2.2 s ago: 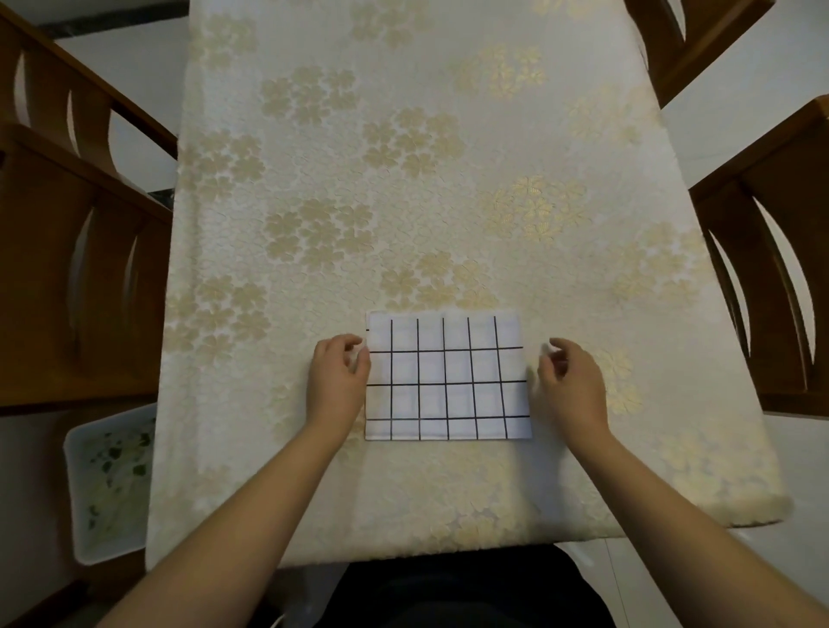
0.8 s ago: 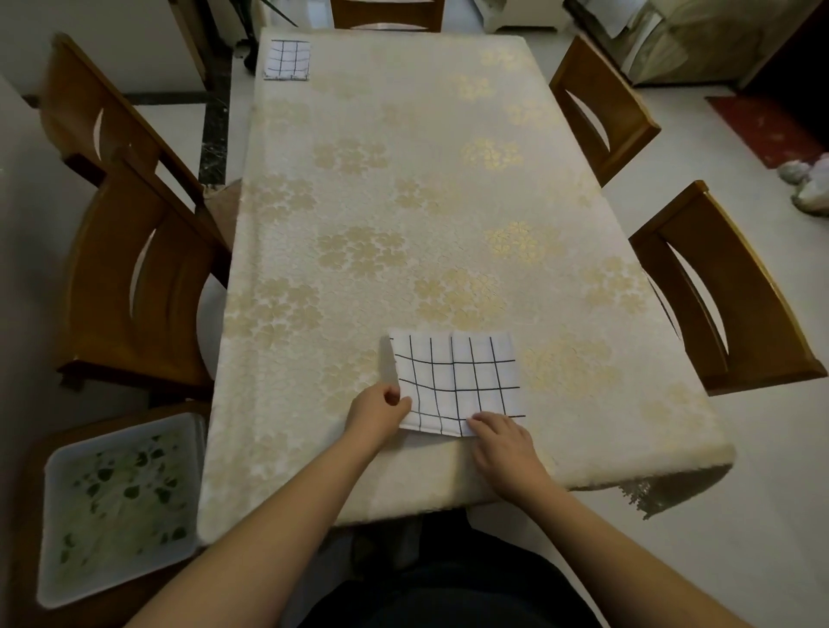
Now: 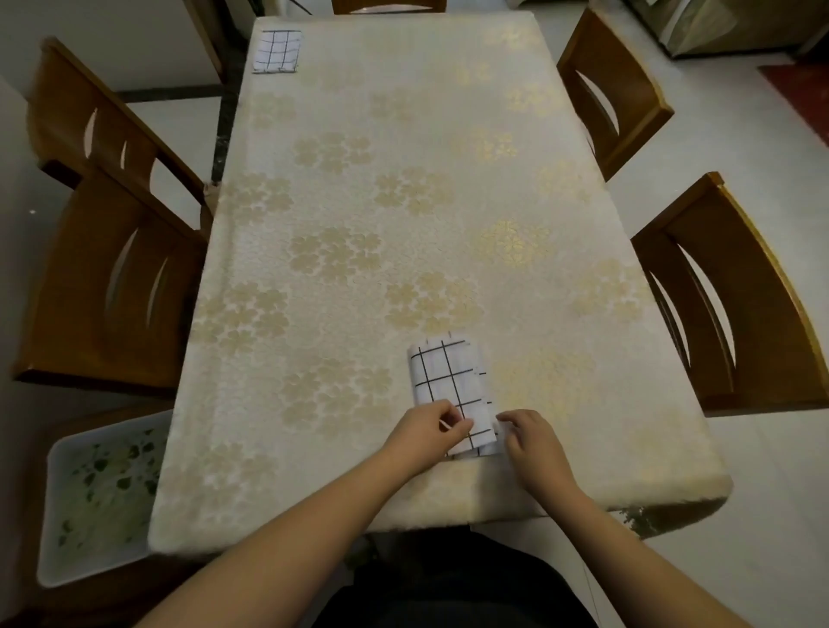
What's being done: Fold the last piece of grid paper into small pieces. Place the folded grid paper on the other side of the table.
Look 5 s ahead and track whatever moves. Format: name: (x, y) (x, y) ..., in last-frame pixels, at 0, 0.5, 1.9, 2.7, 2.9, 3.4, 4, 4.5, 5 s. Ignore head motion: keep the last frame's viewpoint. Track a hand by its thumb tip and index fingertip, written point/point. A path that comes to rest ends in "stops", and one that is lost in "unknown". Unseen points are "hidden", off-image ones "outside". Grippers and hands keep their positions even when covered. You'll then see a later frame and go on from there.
white grid paper: (452, 392) (453, 399) (496, 379) (490, 394) (489, 393) (490, 395) (492, 389) (482, 397) (520, 499)
left hand: (471, 419)/(459, 427) (423, 408)/(412, 410) (440, 371)/(436, 370) (439, 374)/(433, 368) (438, 373)/(434, 370) (441, 372)/(439, 371) (436, 356)/(438, 352) (426, 389)/(429, 372) (461, 458)/(465, 441)
right hand: (509, 429)/(496, 418) (482, 397)/(493, 397) (525, 344)/(522, 345) (462, 393)/(464, 362) (475, 395)/(486, 364) (524, 375)/(526, 356) (530, 376)/(522, 370) (535, 381)/(526, 372) (577, 524)/(595, 492)

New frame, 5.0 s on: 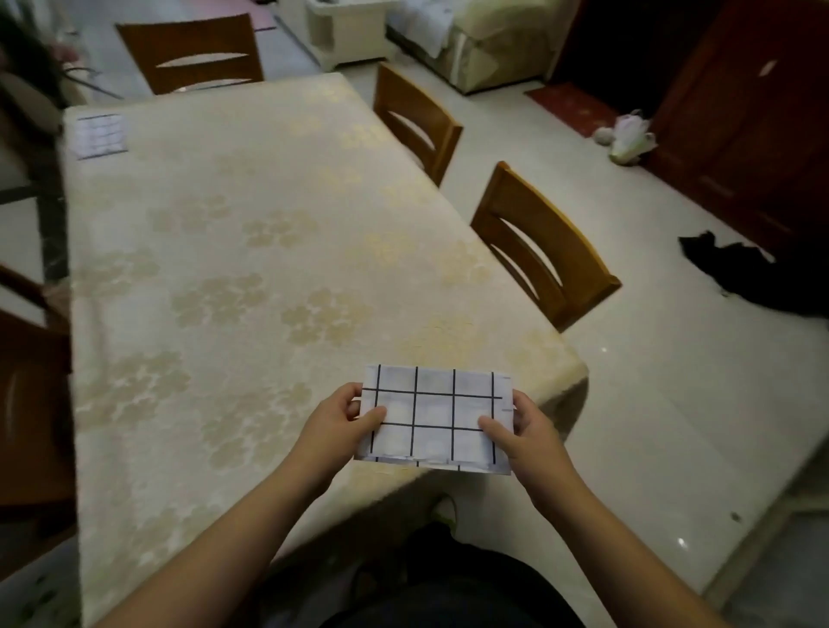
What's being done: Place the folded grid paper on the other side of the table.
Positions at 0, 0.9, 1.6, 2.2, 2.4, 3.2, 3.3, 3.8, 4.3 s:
white grid paper: (437, 418) (747, 470) (813, 437) (780, 311) (769, 285) (743, 198) (737, 190) (677, 152) (612, 107)
left hand: (382, 406)/(382, 393) (698, 420)/(697, 394) (761, 392)/(748, 375) (735, 287)/(731, 270) (723, 265)/(721, 250) (713, 192)/(705, 174) (708, 186)/(697, 170) (649, 152)/(638, 145) (588, 107)/(579, 100)
right hand: (480, 416)/(486, 390) (793, 501)/(823, 478) outside (825, 329)/outside (811, 299)/(822, 283) (770, 199)/(766, 187) (764, 191)/(759, 179) (702, 150)/(697, 138) (631, 105)/(626, 95)

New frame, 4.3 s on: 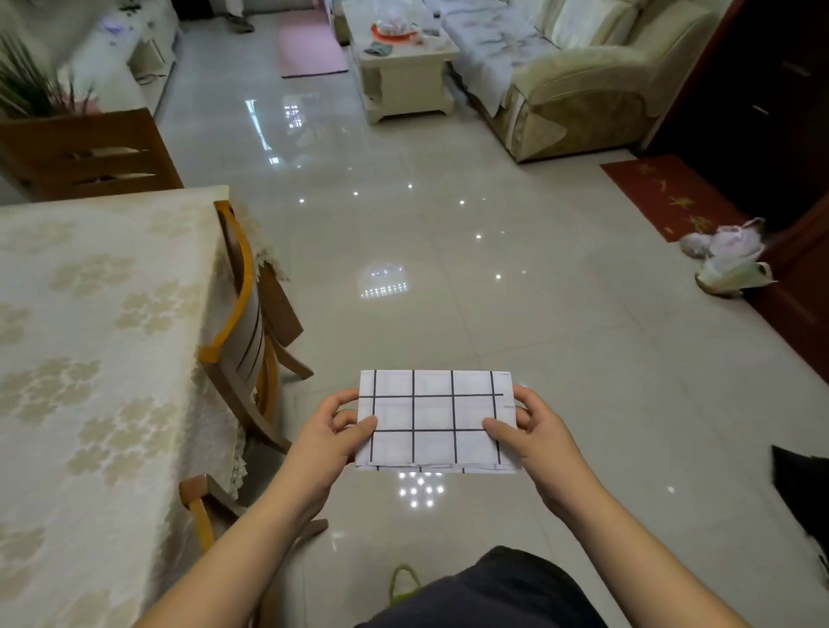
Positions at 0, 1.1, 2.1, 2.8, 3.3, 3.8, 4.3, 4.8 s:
white grid paper: (437, 421) (415, 222) (332, 140) (296, 102) (241, 80) (209, 59) (161, 51) (93, 52)
left hand: (375, 416)/(369, 389) (377, 225)/(367, 213) (303, 149)/(294, 142) (272, 112)/(263, 107) (219, 89)/(210, 88) (190, 70)/(180, 66) (144, 62)/(132, 57) (74, 64)/(62, 61)
right hand: (486, 422)/(491, 389) (445, 216)/(437, 210) (355, 133)/(350, 128) (317, 93)/(311, 91) (259, 70)/(252, 67) (223, 49)/(217, 45) (174, 41)/(166, 38) (104, 41)/(96, 39)

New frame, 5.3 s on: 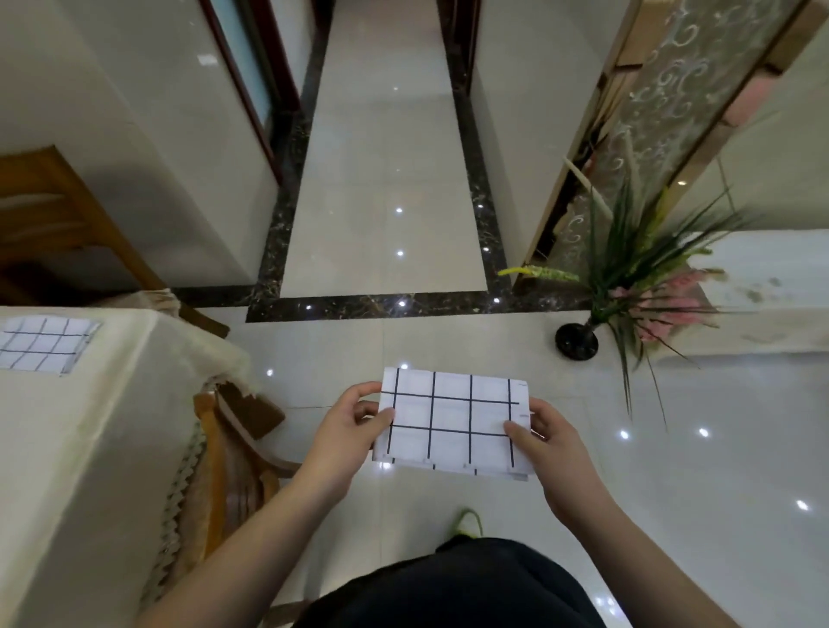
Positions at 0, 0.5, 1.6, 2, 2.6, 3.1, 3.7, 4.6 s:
white grid paper: (452, 422) (385, 318) (205, 178) (141, 163) (13, 215) outside (26, 341) (43, 349)
left hand: (391, 409)/(386, 386) (333, 328)/(326, 313) (163, 199)/(148, 188) (101, 187)/(81, 177) outside outside (66, 347)/(65, 356) (53, 351)/(40, 380)
right hand: (508, 426)/(506, 403) (430, 302)/(424, 286) (234, 159)/(226, 150) (164, 144)/(156, 139) (26, 189)/(14, 187) outside outside (31, 354)/(32, 380)

